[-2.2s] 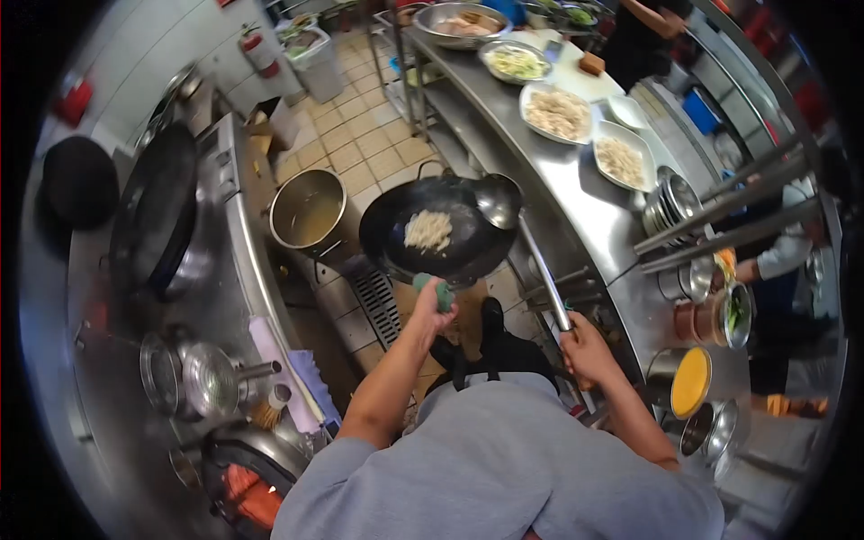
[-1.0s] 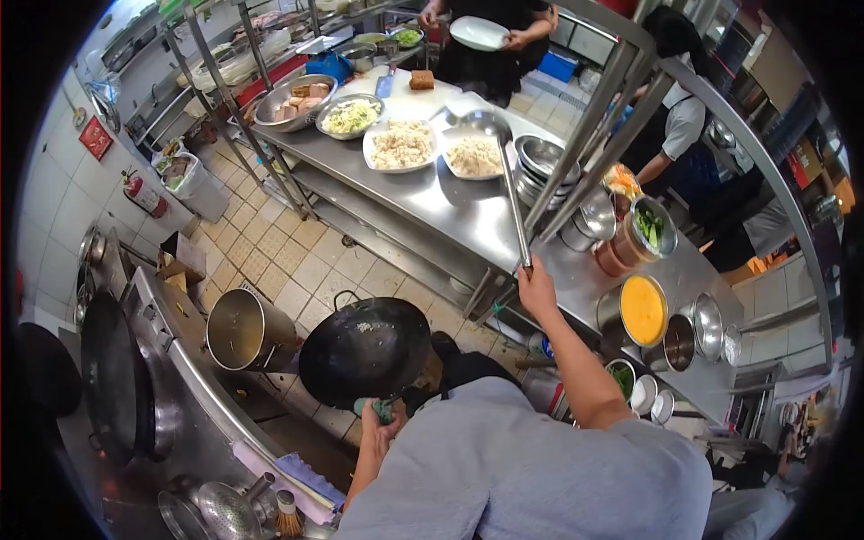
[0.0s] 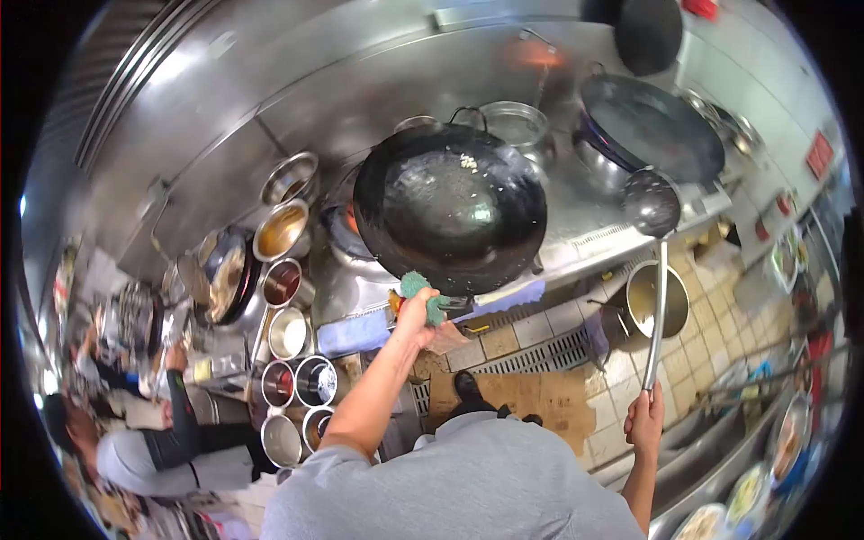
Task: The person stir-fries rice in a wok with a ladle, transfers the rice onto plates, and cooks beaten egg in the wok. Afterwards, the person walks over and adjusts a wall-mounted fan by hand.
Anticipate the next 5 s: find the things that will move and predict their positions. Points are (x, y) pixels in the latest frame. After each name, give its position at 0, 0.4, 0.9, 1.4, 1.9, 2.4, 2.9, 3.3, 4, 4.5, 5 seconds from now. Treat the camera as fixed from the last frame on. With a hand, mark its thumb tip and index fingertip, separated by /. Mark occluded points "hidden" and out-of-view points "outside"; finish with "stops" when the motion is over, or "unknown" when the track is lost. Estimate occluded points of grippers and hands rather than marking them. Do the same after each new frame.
black wok: (450, 209) (391, 208) (387, 198) stops
long steel ladle with wooden grip: (661, 283) (482, 189) (309, 212) (287, 234) (378, 201) (420, 204) (420, 189) (429, 184) (397, 416) outside outside
small green cloth: (423, 297) (382, 269) (385, 316) (421, 456) (374, 344) (360, 328) stops
steel bowl of rice and shredded vegetables: (747, 495) (747, 495) (747, 495) (747, 495) (747, 495) (747, 495) (747, 495) (747, 495) (747, 495) (747, 495) outside
left hand: (434, 289)/(436, 293) (388, 256)/(392, 263) (390, 311)/(399, 315) (434, 454)/(434, 458) (384, 347)/(370, 340) (381, 293)/(364, 273) (395, 245)/(395, 243) (420, 345)/(418, 342) (544, 493)/(544, 490) outside outside
right hand: (640, 395)/(650, 376) (520, 300)/(519, 273) (361, 246)/(355, 232) (307, 244)/(309, 244) (403, 239)/(407, 229) (454, 227)/(455, 227) (450, 225)/(448, 223) (468, 218)/(463, 212) (446, 380)/(434, 406) outside outside

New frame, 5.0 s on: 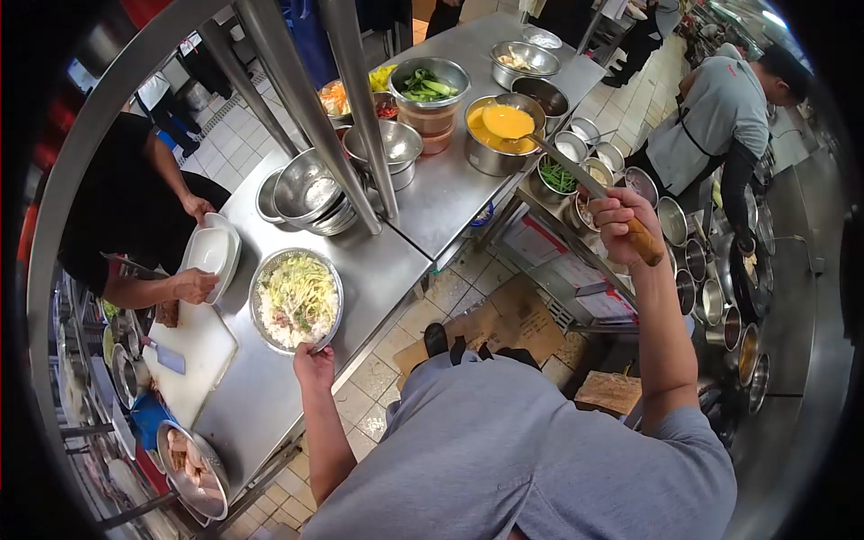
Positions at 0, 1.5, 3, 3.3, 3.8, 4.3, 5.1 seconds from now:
long steel ladle with wooden grip: (564, 163) (561, 166) (703, 461) (706, 475) (691, 474) (685, 450) (725, 439)
steel bowl of rice and shredded vegetables: (296, 300) (444, 252) (726, 396) (746, 403) (708, 372) (685, 363) (647, 336)
left hand: (308, 343)/(310, 337) (412, 294)/(412, 281) (686, 370)/(688, 366) (716, 378)/(715, 375) (667, 346)/(669, 346) (644, 335)/(643, 335) (625, 357)/(620, 351)
right hand: (610, 190)/(586, 187) (604, 183)/(585, 182) (716, 509)/(717, 494) (714, 502)/(715, 495) (686, 476)/(692, 483) (673, 462)/(683, 467) (694, 381)/(686, 391)

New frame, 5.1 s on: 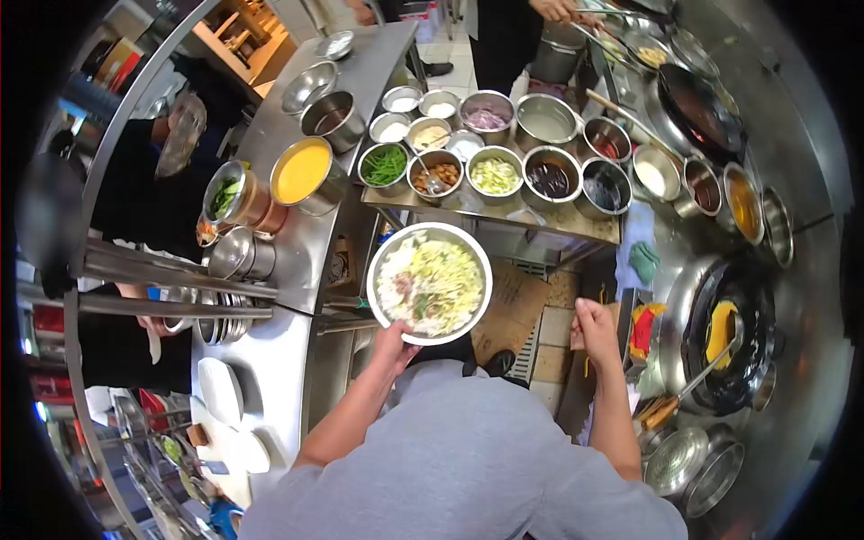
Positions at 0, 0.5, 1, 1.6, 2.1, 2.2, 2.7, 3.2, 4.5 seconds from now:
steel bowl of rice and shredded vegetables: (429, 283) (386, 260) (379, 228) (391, 224) (389, 211) (388, 204) (390, 195) (392, 232) (387, 232)
small metal spoon: (439, 138) (438, 134) (391, 115) (428, 117) (434, 116) (434, 109) (413, 103) (388, 124) (409, 91)
left hand: (402, 326)/(404, 319) (366, 302)/(370, 294) (359, 269)/(361, 262) (382, 261)/(383, 256) (382, 248)/(380, 246) (381, 240)/(379, 239) (383, 236)/(385, 231) (384, 271)/(383, 267) (376, 268)/(374, 265)
right hand: (565, 303)/(561, 323) (479, 126)/(486, 127) (430, 138)/(426, 135) (447, 128)/(446, 128) (462, 119)/(458, 122) (466, 111)/(462, 114) (444, 104)/(443, 105) (403, 130)/(402, 129) (426, 86)/(428, 88)

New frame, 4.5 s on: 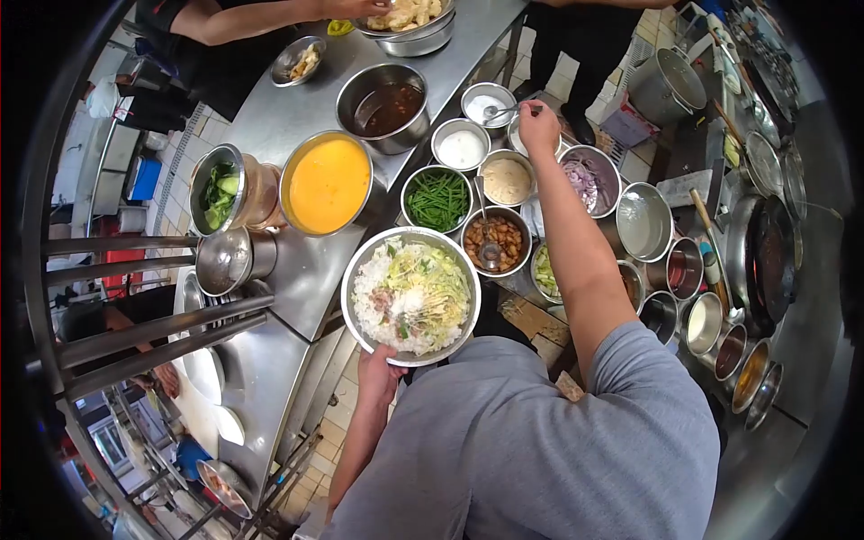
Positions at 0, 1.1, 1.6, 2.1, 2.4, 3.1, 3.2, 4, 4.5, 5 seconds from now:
steel bowl of rice and shredded vegetables: (410, 296) (434, 232) (434, 259) (438, 238) (457, 212) (257, 390) (246, 386) hidden hidden hidden
small metal spoon: (505, 109) (533, 139) (495, 111) (525, 121) (593, 158) hidden hidden hidden hidden hidden
left hand: (390, 347)/(386, 329) (411, 285)/(409, 271) (414, 315)/(412, 299) (419, 291)/(417, 275) (434, 269)/(439, 260) (277, 419)/(278, 416) (268, 409)/(270, 406) (351, 328)/(355, 325) (395, 362)/(395, 358) (429, 307)/(431, 302)
right hand: (524, 104)/(524, 105) (577, 141)/(570, 137) (511, 102)/(510, 103) (563, 121)/(556, 119) (632, 156)/(622, 155) (415, 266)/(417, 261) (399, 304)/(401, 298) outside outside (527, 523)/(538, 526)

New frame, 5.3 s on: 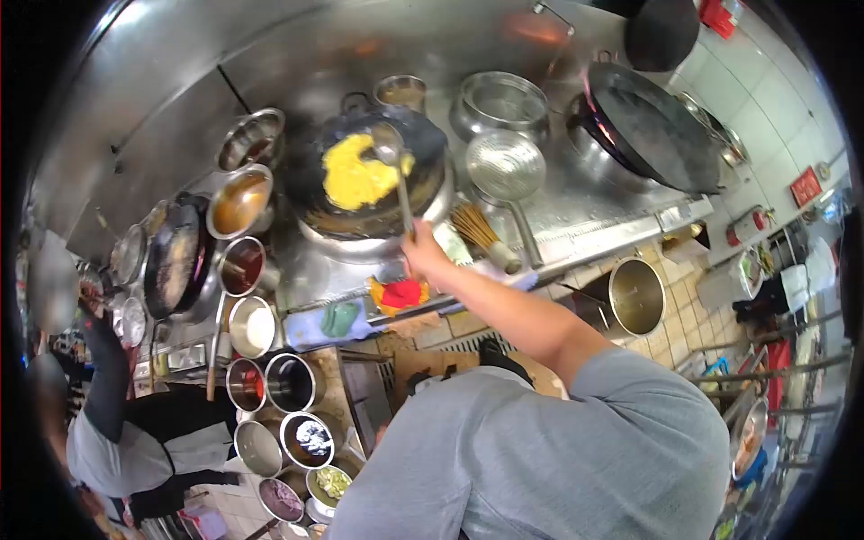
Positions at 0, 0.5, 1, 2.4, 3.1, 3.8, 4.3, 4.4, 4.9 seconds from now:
long steel ladle with wooden grip: (404, 197) (404, 206) (440, 179) (424, 189) (394, 189) (433, 201) (418, 199) (436, 178) (435, 176)
right hand: (405, 242)/(410, 227) (423, 262)/(426, 242) (476, 222)/(472, 200) (485, 224)/(468, 204) (435, 232)/(428, 214) (482, 239)/(469, 217) (482, 234)/(469, 218) (481, 216)/(468, 198) (478, 219)/(463, 201)

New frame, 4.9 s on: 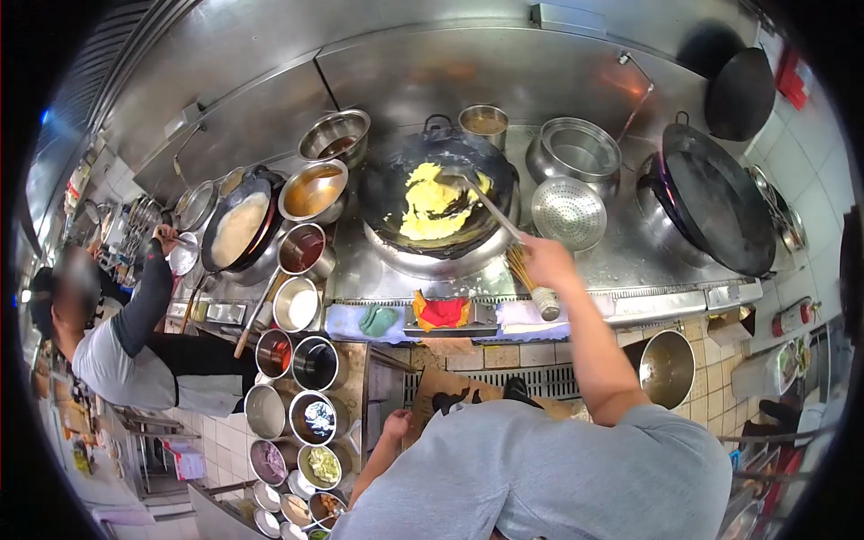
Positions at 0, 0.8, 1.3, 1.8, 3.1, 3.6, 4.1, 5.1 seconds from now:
long steel ladle with wooden grip: (494, 212) (485, 254) (485, 254) (485, 254) (485, 254) (485, 254) (485, 254) hidden
left hand: (411, 413)/(412, 411) (440, 403)/(439, 404) (593, 451)/(588, 448) (679, 409)/(672, 412) (691, 312)/(692, 311) (715, 348)/(714, 354) (519, 344)/(496, 345) (724, 359)/(717, 357)
right hand: (525, 260)/(516, 241) (548, 403)/(549, 387) (698, 458)/(691, 463) (746, 409)/(741, 411) (733, 414)/(730, 416) (720, 446)/(720, 443) (727, 426)/(728, 426) (726, 438)/(723, 440)

